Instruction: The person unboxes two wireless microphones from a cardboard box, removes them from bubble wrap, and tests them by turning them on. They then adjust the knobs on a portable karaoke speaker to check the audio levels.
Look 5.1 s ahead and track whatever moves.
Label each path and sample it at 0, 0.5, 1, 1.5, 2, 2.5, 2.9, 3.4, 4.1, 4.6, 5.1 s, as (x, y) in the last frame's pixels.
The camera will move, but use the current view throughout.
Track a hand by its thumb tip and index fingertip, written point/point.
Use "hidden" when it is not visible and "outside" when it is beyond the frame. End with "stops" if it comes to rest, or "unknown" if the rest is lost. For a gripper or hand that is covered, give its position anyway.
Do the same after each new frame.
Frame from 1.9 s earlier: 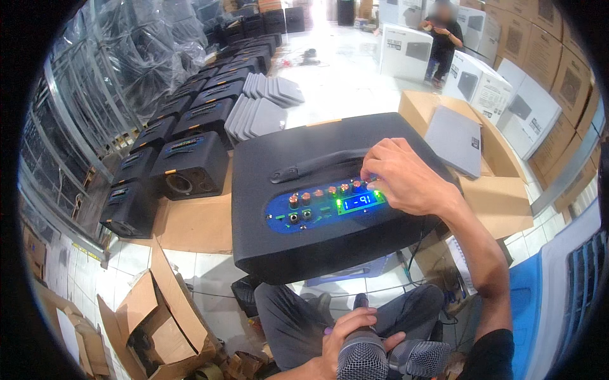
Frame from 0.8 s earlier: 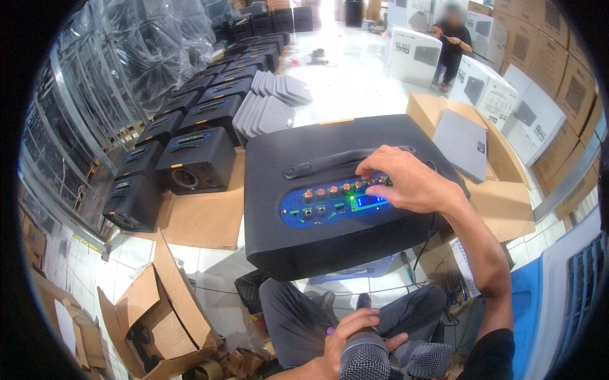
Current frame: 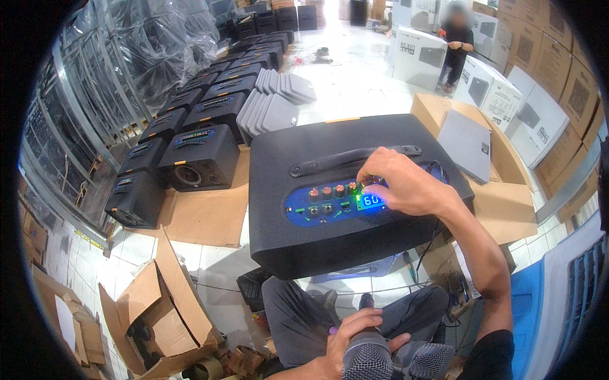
pair of wireless microphones: (377, 351) (376, 352) (378, 341) (372, 325) (369, 320) (366, 320) (367, 325) (364, 332) stops
left hand: (399, 335)/(376, 322) (399, 336)/(373, 322) (398, 329)/(372, 313) (388, 320)/(369, 303) (387, 313)/(366, 298) (383, 312)/(365, 297) (384, 316)/(368, 304) (382, 321)/(363, 308) (379, 321)/(359, 306) (379, 319)/(359, 304) (383, 323)/(365, 308)
right hand: (373, 190)/(365, 180) (357, 192)/(357, 183) (375, 181)/(373, 171) (370, 199)/(365, 179) (354, 209)/(352, 194) (352, 205)/(348, 190) (352, 203)/(349, 193) (343, 202)/(345, 189) (342, 202)/(338, 191) (343, 205)/(337, 193) (352, 203)/(351, 192)

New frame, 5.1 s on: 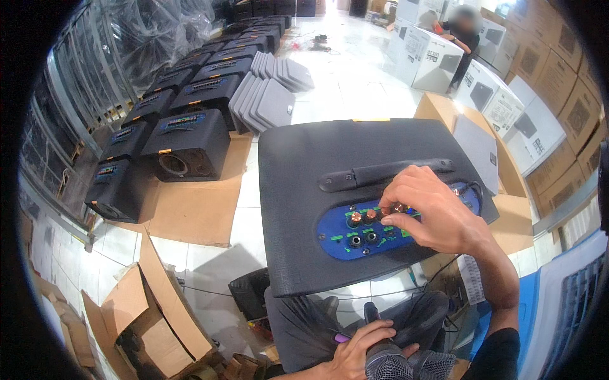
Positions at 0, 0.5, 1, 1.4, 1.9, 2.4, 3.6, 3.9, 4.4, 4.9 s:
pair of wireless microphones: (393, 356) (396, 358) (397, 362) (394, 365) outside outside outside outside outside outside
left hand: (410, 346)/(397, 336) (410, 347)/(397, 337) (413, 348)/(398, 339) (409, 351)/(390, 336) (445, 379)/(431, 375) outside outside/(446, 378) outside outside outside
right hand: (389, 224)/(388, 210) (388, 223)/(385, 210) (402, 220)/(401, 204) (400, 217)/(399, 202) (451, 198)/(449, 184) (412, 199)/(412, 183) (483, 178)/(480, 170) (484, 181)/(481, 175) (343, 211)/(356, 202) (344, 212)/(352, 198)

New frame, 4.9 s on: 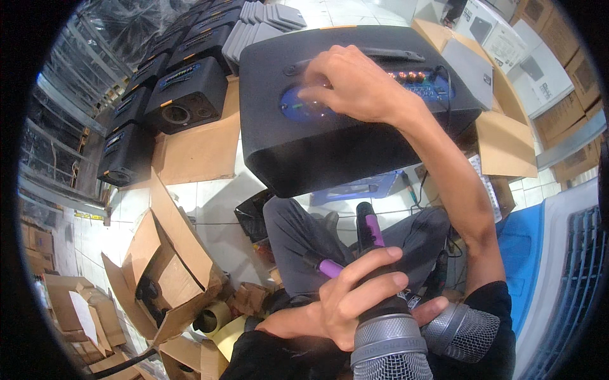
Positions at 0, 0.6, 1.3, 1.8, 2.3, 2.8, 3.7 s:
left hand: (440, 300)/(417, 281) (442, 303)/(422, 283) (446, 305)/(429, 287) (441, 303)/(425, 284) (445, 299)/(426, 279) (444, 301)/(431, 285) (445, 298)/(426, 278)
right hand: (308, 92)/(317, 83) (315, 89)/(311, 86) (316, 86)/(313, 81) (381, 55)/(374, 46) (423, 77)/(422, 73) (427, 78)/(427, 72) (457, 55)/(444, 56)

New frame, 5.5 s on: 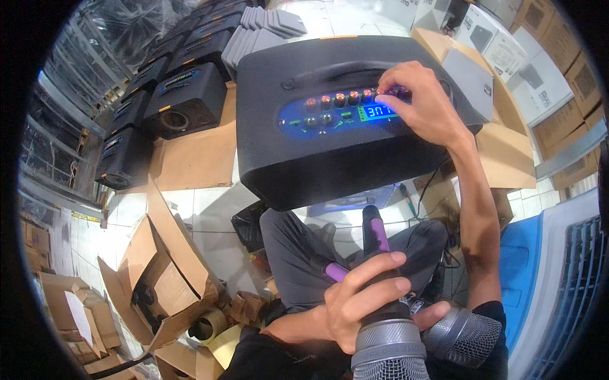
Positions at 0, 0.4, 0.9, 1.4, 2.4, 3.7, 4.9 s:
left hand: (442, 300)/(413, 281) (447, 299)/(418, 277) (444, 301)/(421, 282) (446, 303)/(419, 285) (444, 305)/(416, 283) (440, 298)/(408, 276) (439, 298)/(400, 277)
right hand: (381, 99)/(385, 91) (383, 94)/(387, 86) (394, 89)/(397, 80) (394, 92)/(399, 86) (397, 89)/(391, 78) (375, 95)/(373, 85) (357, 96)/(360, 89)

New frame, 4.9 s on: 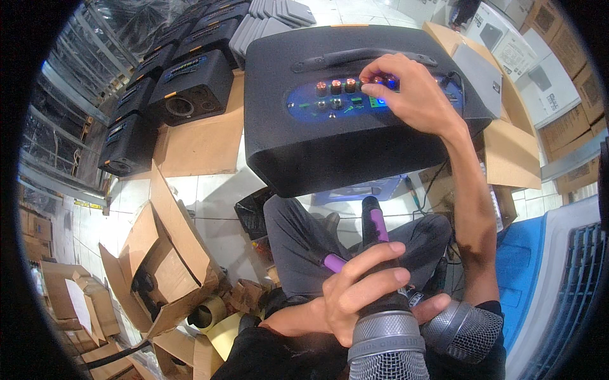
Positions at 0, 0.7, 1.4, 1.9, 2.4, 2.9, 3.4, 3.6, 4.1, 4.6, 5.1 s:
pair of wireless microphones: (388, 312) (389, 315) (391, 315) (392, 317) (393, 318) (381, 302) (333, 298) (332, 298) (328, 300) (334, 295) (333, 297)
left hand: (445, 295)/(407, 272) (446, 300)/(414, 279) (446, 303)/(421, 281) (449, 301)/(418, 278) (448, 306)/(424, 282) (425, 302)/(385, 268) (362, 330)/(322, 276) (365, 329)/(321, 283) (376, 324)/(328, 296) (367, 330)/(321, 271) (359, 330)/(319, 269)
right hand: (367, 87)/(370, 81) (404, 83)/(399, 70) (404, 84)/(403, 77) (413, 84)/(412, 73) (417, 82)/(419, 78) (421, 82)/(417, 75) (426, 81)/(427, 72) stops

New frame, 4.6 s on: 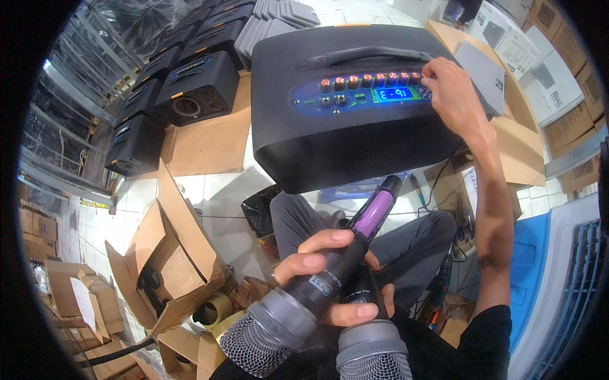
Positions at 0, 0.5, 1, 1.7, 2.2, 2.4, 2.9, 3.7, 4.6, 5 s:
pair of wireless microphones: (338, 284) (338, 285) (335, 285) (335, 288) (332, 288) (331, 290) (327, 289) (328, 292) stops
left hand: (371, 321)/(325, 257) (363, 321)/(323, 254) (361, 322)/(317, 255) (361, 324)/(316, 259) (368, 325)/(315, 262) (365, 326)/(315, 262) (365, 324)/(308, 265) (369, 327)/(307, 264) (371, 330)/(320, 264) (371, 331)/(317, 266)
right hand: (427, 78)/(430, 75) (428, 79)/(430, 73) (422, 77)/(422, 72) (409, 79)/(408, 74) (400, 78)/(399, 72) (397, 78)/(394, 72) (383, 79)/(384, 73) (388, 69)/(384, 61) (431, 79)/(427, 72) (422, 79)/(419, 74)

